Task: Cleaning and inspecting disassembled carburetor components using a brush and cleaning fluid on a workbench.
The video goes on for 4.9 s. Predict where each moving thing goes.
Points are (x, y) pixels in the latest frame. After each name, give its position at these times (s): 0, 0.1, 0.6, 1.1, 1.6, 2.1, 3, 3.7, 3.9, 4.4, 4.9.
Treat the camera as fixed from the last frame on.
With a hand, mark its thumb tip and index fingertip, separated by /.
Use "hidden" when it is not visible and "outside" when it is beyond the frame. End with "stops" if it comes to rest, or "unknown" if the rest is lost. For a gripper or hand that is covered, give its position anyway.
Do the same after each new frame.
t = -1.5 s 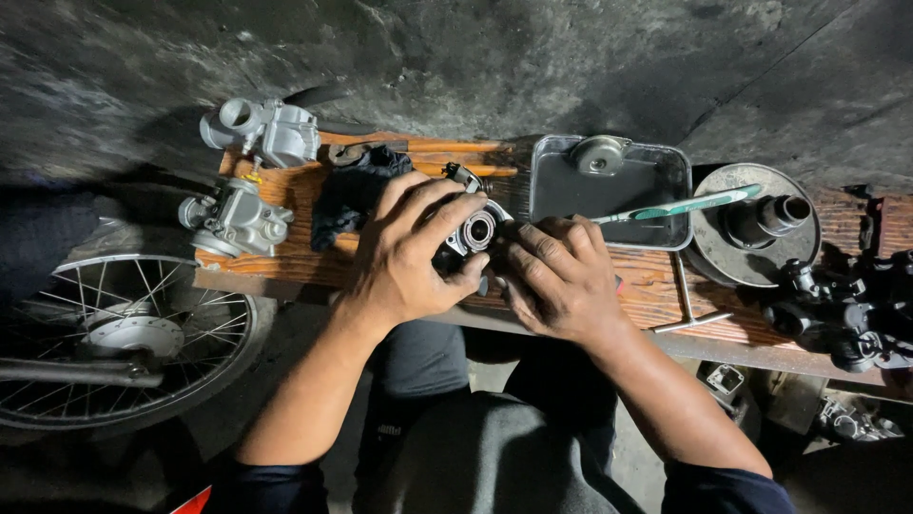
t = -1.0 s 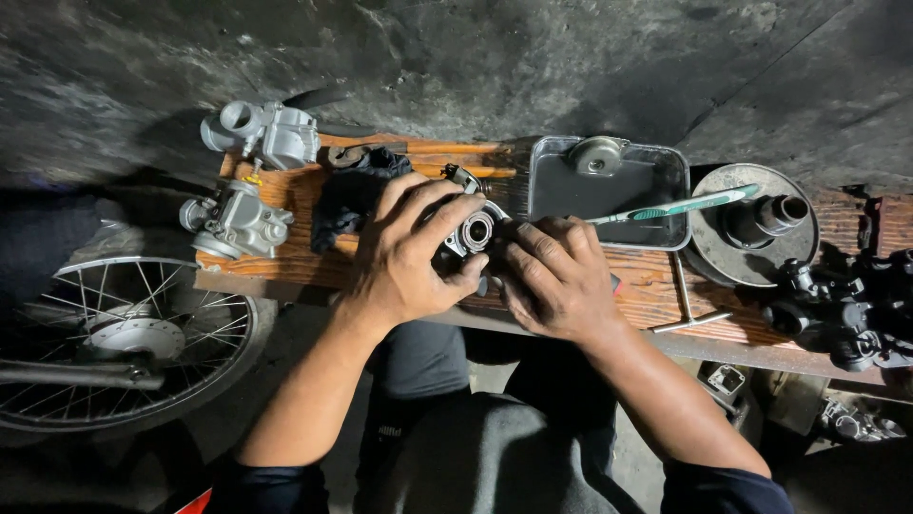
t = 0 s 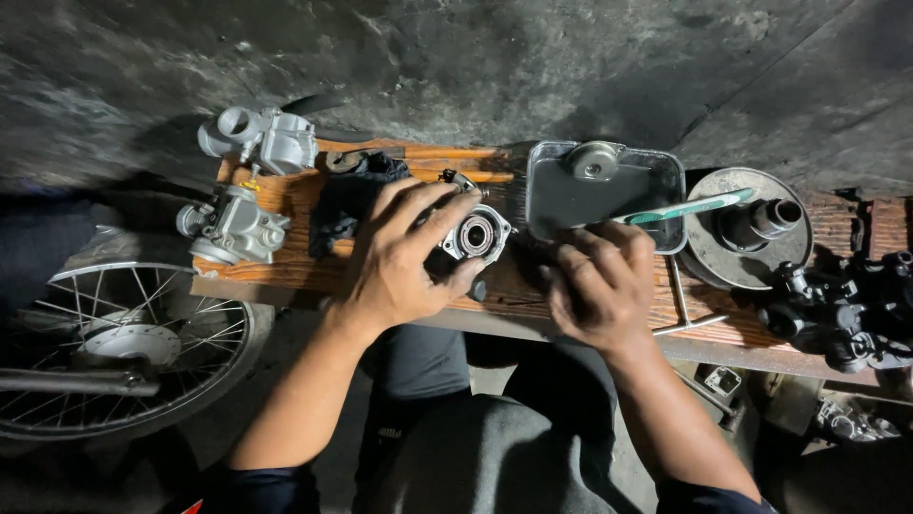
long metal coil spring: (491, 193) (491, 193) hidden hidden hidden (500, 175) (568, 218) (531, 251) (508, 252) (487, 246) (473, 243)
right hand: (551, 273)/(556, 252) (573, 268)/(580, 251) (541, 213)/(545, 194) (504, 210)/(507, 198) (508, 192)/(509, 188) (529, 204)/(531, 165) (636, 221)/(648, 210) (586, 261)/(601, 249) (557, 262)/(566, 245) (521, 256)/(525, 240) (500, 251)/(502, 234)

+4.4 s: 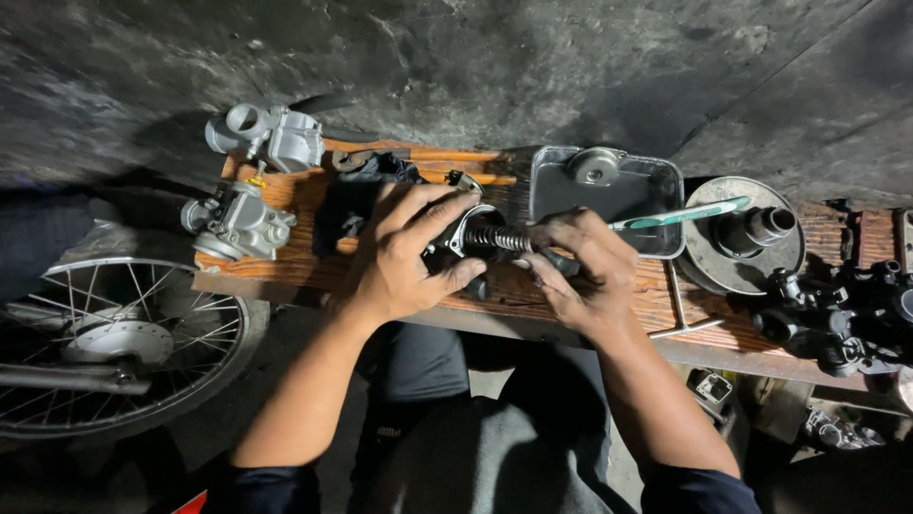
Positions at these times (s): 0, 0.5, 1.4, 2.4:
left hand: (483, 267)/(479, 197) (481, 270)/(478, 197) (427, 225)/(426, 212) (440, 215)/(429, 198)
right hand: (530, 254)/(534, 239) (509, 249)/(511, 233) (497, 245)/(499, 231) (531, 249)/(559, 214)

